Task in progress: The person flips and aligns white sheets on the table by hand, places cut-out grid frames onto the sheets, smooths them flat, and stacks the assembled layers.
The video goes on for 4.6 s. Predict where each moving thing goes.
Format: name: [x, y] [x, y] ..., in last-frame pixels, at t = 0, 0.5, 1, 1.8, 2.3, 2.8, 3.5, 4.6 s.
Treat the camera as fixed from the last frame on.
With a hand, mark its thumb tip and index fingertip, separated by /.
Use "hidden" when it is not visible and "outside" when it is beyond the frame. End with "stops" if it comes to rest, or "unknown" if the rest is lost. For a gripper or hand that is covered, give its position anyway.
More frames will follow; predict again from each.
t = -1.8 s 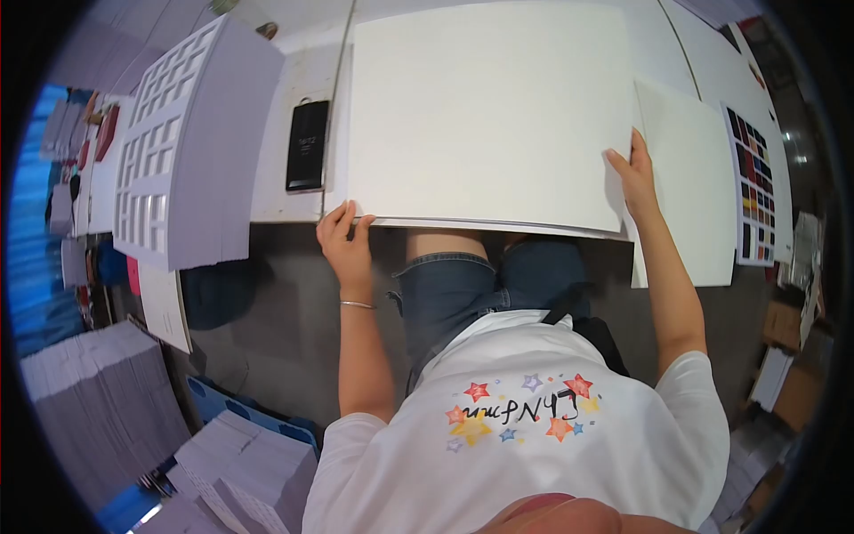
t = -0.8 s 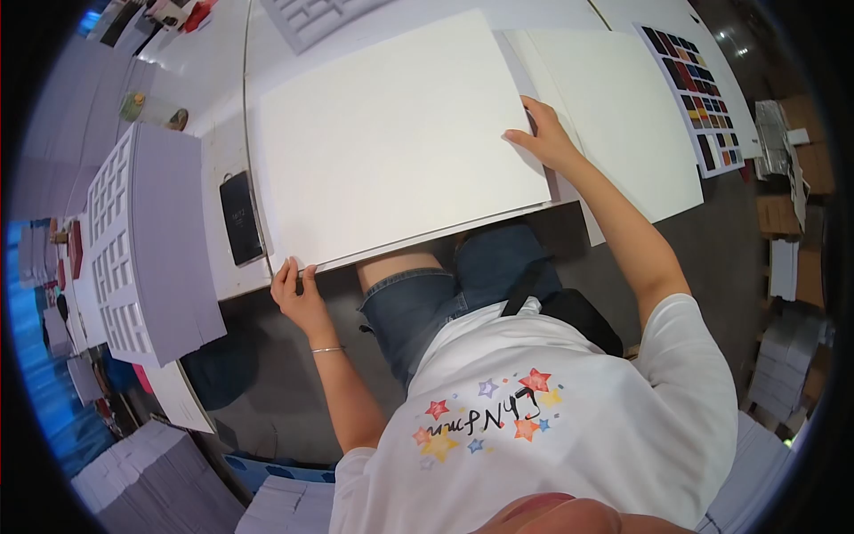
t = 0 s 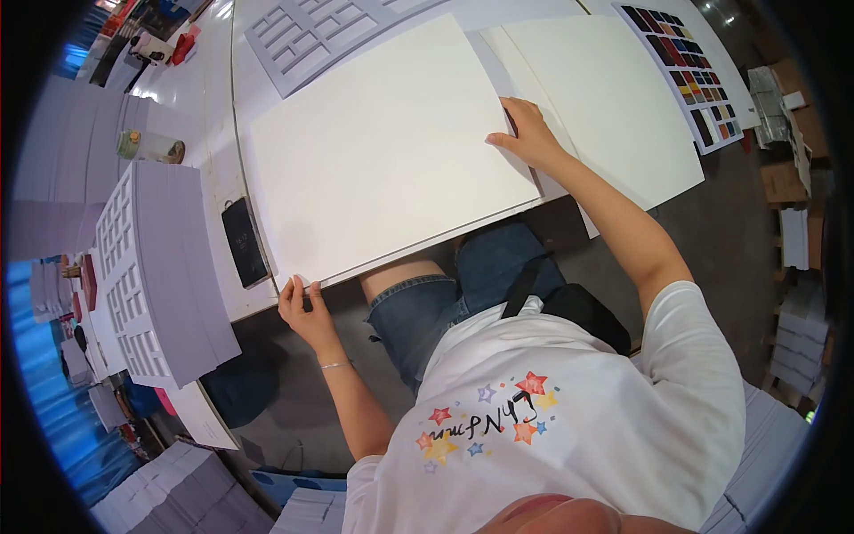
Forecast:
large white sheet: [384, 152] [361, 160] [362, 164] [371, 147] [378, 145] [372, 146] [379, 153] [318, 152]
lavender cut-out grid frame: [334, 29] [334, 29] [334, 29] [334, 29] [334, 29] [334, 29] [334, 29] [319, 14]
left hand: [316, 284]/[297, 278] [331, 278]/[302, 270] [330, 278]/[307, 270] [292, 164]/[267, 168] [290, 131]/[260, 130] [293, 131]/[265, 124] [330, 218]/[299, 197] [331, 240]/[295, 220]

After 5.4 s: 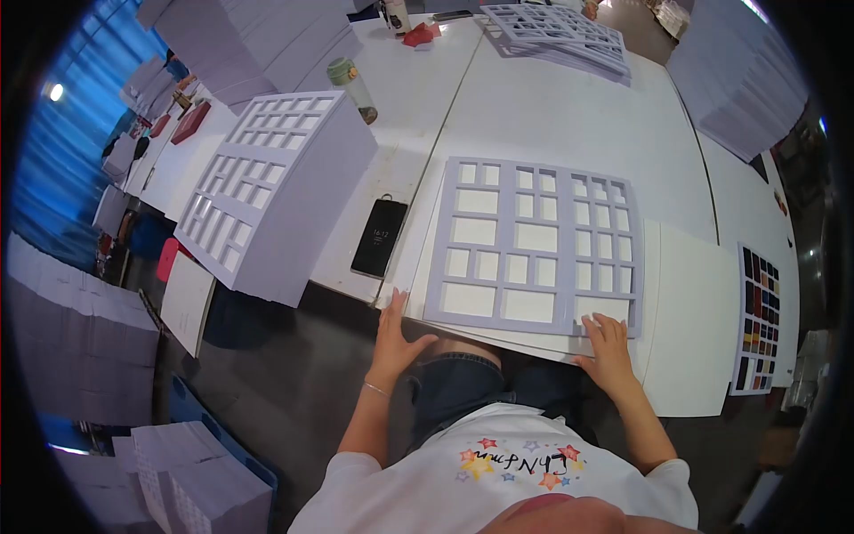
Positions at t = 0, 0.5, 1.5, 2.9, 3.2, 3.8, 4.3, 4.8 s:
large white sheet: [691, 320] [691, 320] [698, 325] [525, 255] [532, 248] [533, 252] [543, 258] [547, 269]
left hand: [435, 338]/[399, 293] [430, 325]/[393, 289] [426, 324]/[399, 294] [426, 322]/[391, 287] [425, 321]/[394, 289] [424, 321]/[415, 307] stops
right hand: [578, 360]/[586, 322] [606, 365]/[627, 333] [701, 390]/[719, 400] unknown

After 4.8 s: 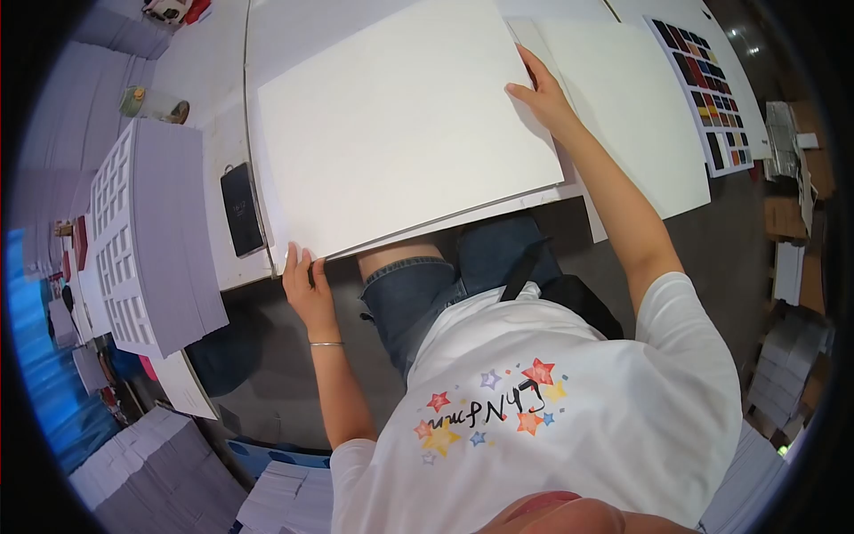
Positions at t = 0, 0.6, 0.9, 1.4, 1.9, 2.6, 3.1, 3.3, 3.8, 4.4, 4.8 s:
large white sheet: [403, 131] [404, 125] [404, 124] [401, 125] [387, 123] [404, 128] [397, 139] [395, 130] [388, 123] stops
left hand: [318, 260]/[308, 253] [317, 259]/[305, 253] [320, 254]/[306, 251] [306, 211]/[287, 202] [312, 165]/[280, 158] [306, 90]/[273, 90] [307, 92]/[274, 89] [307, 90]/[273, 89] [330, 219]/[296, 193] [293, 235]/[271, 214] [283, 257]/[272, 235]
right hand: [508, 87]/[513, 48] [508, 89]/[515, 51] [509, 91]/[516, 55] [508, 93]/[520, 65] [502, 89]/[517, 63] [438, 52]/[443, 24] [442, 54]/[459, 25] [462, 111]/[471, 71] [472, 121]/[477, 80] [461, 70]/[468, 34] outside

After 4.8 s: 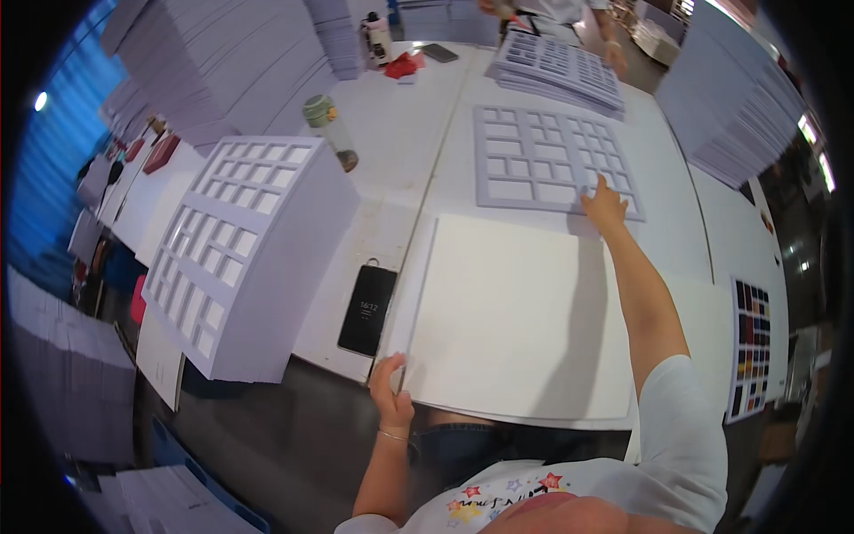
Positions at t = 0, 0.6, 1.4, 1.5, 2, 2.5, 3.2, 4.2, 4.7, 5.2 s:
lavender cut-out grid frame: [555, 160] [577, 190] [517, 291] [507, 295] [499, 293] [505, 294] [443, 265] hidden hidden hidden
large white sheet: [697, 334] [697, 334] [697, 334] [697, 334] [672, 363] [684, 371] [575, 286] [544, 312] [542, 321] [544, 329]
left hand: [407, 388]/[396, 357] [400, 377]/[392, 350] [428, 401]/[404, 368] [426, 401]/[403, 369] [431, 404]/[400, 369] [430, 401]/[402, 371] [427, 402]/[389, 371] [428, 400]/[407, 379] stops
right hand: [583, 198]/[598, 172] [638, 268]/[657, 235] [610, 423]/[641, 389] [610, 429]/[636, 396] [684, 429]/[697, 449] [705, 435]/[715, 437] [671, 335]/[673, 321] [646, 304]/[648, 288] [644, 306]/[650, 287] [635, 312]/[638, 296]

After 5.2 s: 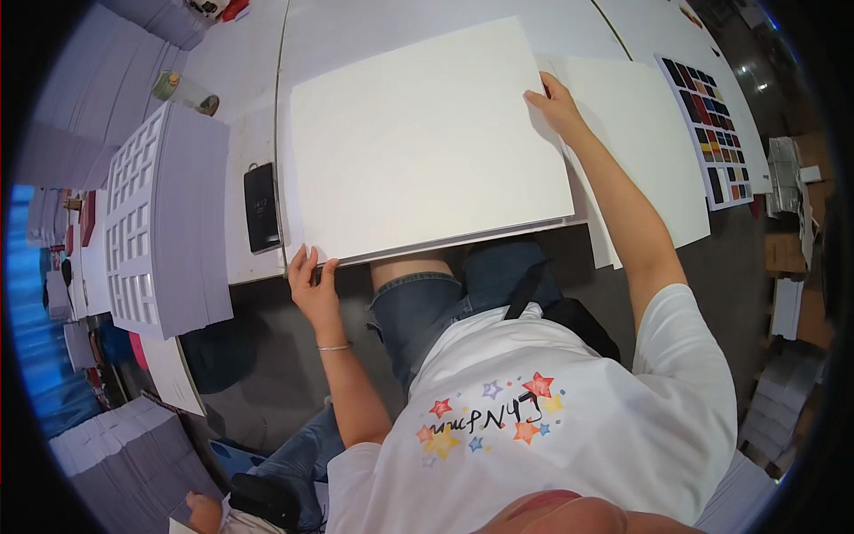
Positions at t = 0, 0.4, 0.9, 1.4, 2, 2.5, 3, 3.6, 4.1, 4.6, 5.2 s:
large white sheet: [424, 144] [432, 144] [433, 144] [422, 143] [405, 145] [425, 133] [423, 142] [413, 146] [402, 146] [389, 149] [387, 160]
left hand: [333, 260]/[314, 247] [333, 260]/[315, 248] [331, 260]/[315, 248] [332, 261]/[313, 248] [307, 234]/[299, 230] [320, 110]/[302, 108] [318, 112]/[301, 104] [336, 95]/[306, 87] [347, 208]/[311, 185] [346, 219]/[309, 198] [349, 269]/[313, 245]
right hand: [524, 92]/[524, 78] [525, 98]/[526, 79] [521, 101]/[527, 78] [523, 102]/[534, 75] [526, 103]/[533, 82] [523, 103]/[535, 78] [517, 102]/[533, 79] [478, 65]/[487, 42] [480, 65]/[485, 41] [477, 204]/[461, 166] [565, 213]/[558, 161]

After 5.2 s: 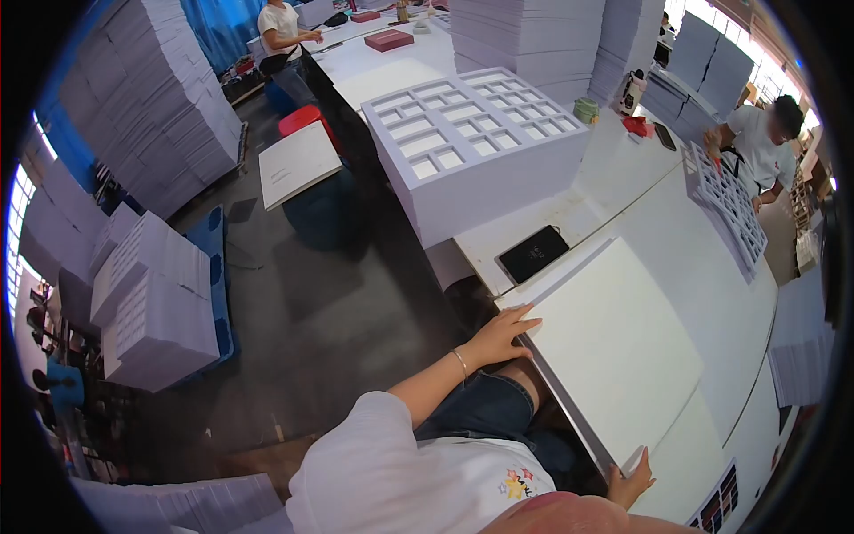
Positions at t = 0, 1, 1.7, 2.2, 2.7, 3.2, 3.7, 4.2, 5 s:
large white sheet: [617, 347] [617, 317] stops
lavender grid frame with white backing: [470, 117] [469, 120] [457, 179] [456, 186] [446, 201] stops
left hand: [529, 354]/[538, 318] [440, 187]/[431, 174] [452, 286]/[413, 252] [449, 269]/[445, 252] [451, 317]/[453, 300] [438, 303]/[447, 296] stops
right hand: [614, 474]/[649, 449] [653, 467]/[659, 456] [656, 433]/[670, 420] [656, 431]/[667, 417] [559, 313]/[554, 294] [514, 289]/[537, 250] [503, 303]/[514, 257] [504, 298]/[518, 252] [530, 288]/[548, 258]

